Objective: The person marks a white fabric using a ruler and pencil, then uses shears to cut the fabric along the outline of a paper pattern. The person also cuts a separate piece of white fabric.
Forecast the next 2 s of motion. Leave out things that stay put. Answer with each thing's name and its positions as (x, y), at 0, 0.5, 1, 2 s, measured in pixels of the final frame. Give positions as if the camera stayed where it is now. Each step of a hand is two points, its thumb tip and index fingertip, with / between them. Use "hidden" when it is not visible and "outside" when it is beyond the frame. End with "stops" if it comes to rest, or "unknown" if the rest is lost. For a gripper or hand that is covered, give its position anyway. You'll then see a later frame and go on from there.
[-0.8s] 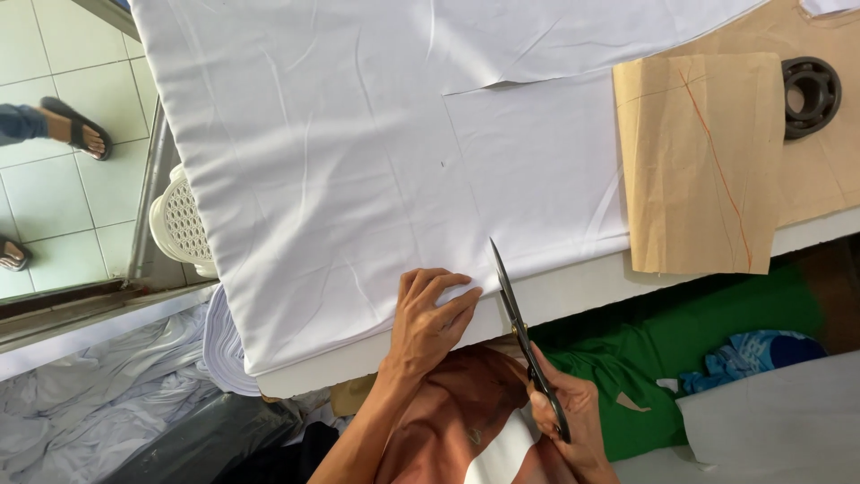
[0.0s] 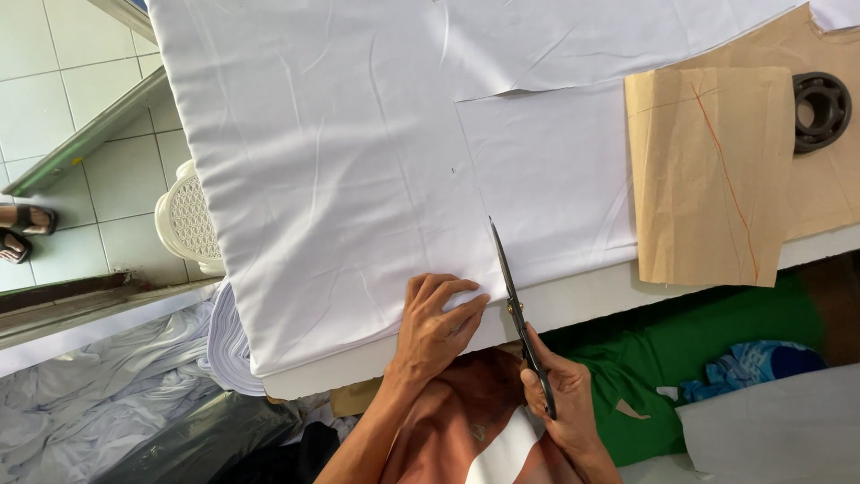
black tailor's shears: (519, 319) (517, 300) (511, 289) (506, 263)
right hand: (521, 375)/(527, 326) (521, 351)/(526, 306) (514, 341)/(518, 298) (509, 316)/(513, 272)

